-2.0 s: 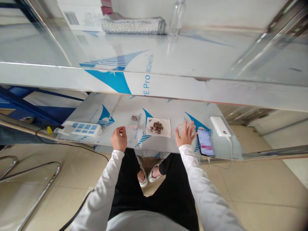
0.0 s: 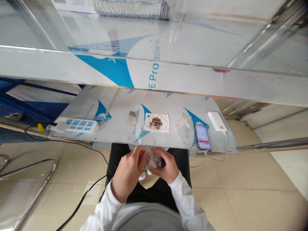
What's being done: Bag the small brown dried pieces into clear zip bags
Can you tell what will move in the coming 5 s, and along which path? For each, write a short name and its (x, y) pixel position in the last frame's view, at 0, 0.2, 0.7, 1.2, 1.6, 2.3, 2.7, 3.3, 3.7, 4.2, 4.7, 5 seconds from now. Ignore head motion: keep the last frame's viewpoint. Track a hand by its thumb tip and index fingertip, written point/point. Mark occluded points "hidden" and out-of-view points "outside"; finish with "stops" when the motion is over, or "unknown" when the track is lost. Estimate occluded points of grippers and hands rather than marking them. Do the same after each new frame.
small clear zip bag: (153, 159) (153, 154) (159, 119) (155, 118) (160, 117) (179, 124) hidden hidden hidden hidden hidden hidden
small clear zip bag: hidden hidden hidden hidden hidden hidden (126, 124) (137, 136) (143, 142) (150, 144) (147, 151) (150, 154)
left hand: (146, 154)/(146, 156) (144, 150)/(143, 150) (129, 169)/(130, 172) (130, 166)/(130, 168) (131, 165)/(131, 167) (132, 124)/(133, 120) (129, 127)/(130, 126) (132, 133)/(134, 133) (148, 148)/(150, 147) (152, 150)/(153, 151) (151, 153)/(152, 153) (151, 156)/(152, 158)
right hand: (148, 168)/(149, 151) (152, 158)/(153, 145) (161, 122)/(160, 118) (159, 120)/(157, 118) (163, 122)/(159, 116) (173, 126)/(180, 120) (175, 124)/(178, 119) (145, 135)/(142, 133) (148, 146)/(146, 144) (155, 149)/(151, 147) (155, 156)/(149, 150) (155, 157)/(150, 156)

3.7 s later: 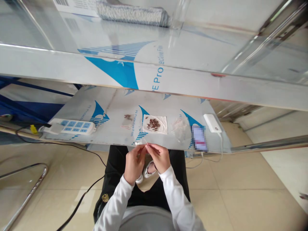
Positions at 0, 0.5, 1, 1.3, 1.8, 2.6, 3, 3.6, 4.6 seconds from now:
small clear zip bag: (142, 143) (149, 146) (146, 152) (149, 155) (149, 156) (152, 160) (154, 157) (158, 124) (161, 120)
left hand: (147, 149)/(149, 148) (151, 151)/(152, 152) (151, 154)/(151, 154) (151, 157)/(152, 160) (153, 160)/(154, 163) (148, 160)/(148, 166) (149, 154)/(148, 160) (137, 150)/(136, 159) (131, 155)/(130, 160)
right hand: (148, 147)/(145, 146) (154, 150)/(151, 149) (154, 157)/(149, 151) (154, 158)/(149, 157) (152, 159)/(151, 160) (160, 161)/(153, 152) (147, 168)/(152, 146) (158, 130)/(158, 124) (164, 123)/(162, 117)

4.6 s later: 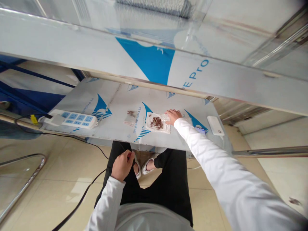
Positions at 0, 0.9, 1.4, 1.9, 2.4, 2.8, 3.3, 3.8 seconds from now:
small clear zip bag: hidden (125, 122) (150, 150) (148, 161) (152, 163) (152, 165) (150, 164) (163, 122)
left hand: (133, 153)/(132, 157) (130, 122)/(130, 124) (150, 152)/(150, 152) (155, 173)/(152, 174) (153, 171)/(151, 175) (148, 166)/(145, 169) (146, 165)/(142, 167) (132, 162)/(130, 168)
right hand: (167, 122)/(166, 116) (184, 155)/(190, 148) (155, 155)/(153, 151) (152, 166)/(149, 168) (154, 166)/(151, 169) (160, 166)/(156, 162) (148, 171)/(148, 158) (163, 126)/(164, 121)

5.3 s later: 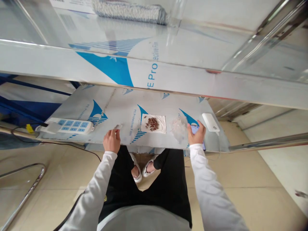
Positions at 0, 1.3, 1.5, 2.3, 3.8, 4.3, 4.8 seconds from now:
small clear zip bag: (118, 128) (146, 164) (147, 166) (156, 149) (151, 119) (153, 120) (158, 147)
left hand: (119, 131)/(119, 132) (144, 170)/(144, 174) (142, 173)/(141, 178) (136, 164)/(138, 171) (129, 176)/(131, 183) (128, 176)/(129, 182) (144, 155)/(145, 152)
right hand: (187, 126)/(195, 122) (152, 168)/(151, 171) (156, 168)/(153, 167) (149, 154)/(151, 142) (152, 118)/(153, 120) (154, 119)/(152, 118) (163, 137)/(156, 134)

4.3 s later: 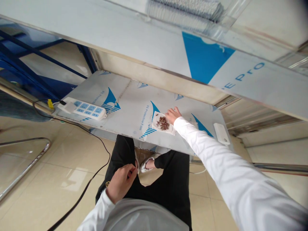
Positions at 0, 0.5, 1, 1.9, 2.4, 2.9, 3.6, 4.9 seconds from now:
small clear zip bag: (166, 119) (175, 148) (174, 161) (188, 126) (190, 125) (204, 119) hidden hidden
pile of empty clear zip bags: (193, 133) (193, 133) (193, 133) (193, 133) (193, 133) (193, 133) (188, 134) (185, 136)
left hand: (137, 169)/(137, 175) (160, 153)/(158, 150) (170, 164)/(165, 168) (160, 164)/(158, 166) (159, 165)/(157, 168) (158, 167)/(157, 169) (160, 169)/(158, 171) (158, 169)/(155, 173)
right hand: (168, 118)/(166, 117) (182, 139)/(174, 134) (183, 155)/(176, 152) (185, 129)/(193, 122) (192, 121)/(192, 119) (205, 120)/(206, 121) (183, 137)/(183, 124) (185, 134)/(185, 132)

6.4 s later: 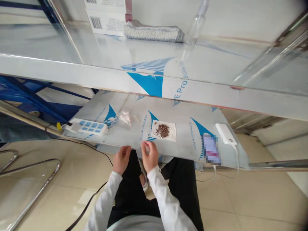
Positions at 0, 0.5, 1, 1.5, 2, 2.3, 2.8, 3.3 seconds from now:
small clear zip bag: hidden hidden hidden (120, 123) (154, 153) (155, 161) (161, 170) (145, 167)
left hand: (131, 148)/(131, 148) (127, 124)/(124, 122) unknown
right hand: (143, 144)/(142, 143) (163, 189)/(159, 195) (156, 189)/(152, 194) (155, 182)/(151, 185) (162, 159)/(156, 160) (161, 165)/(156, 160) (160, 173)/(158, 173) (167, 134)/(166, 130)

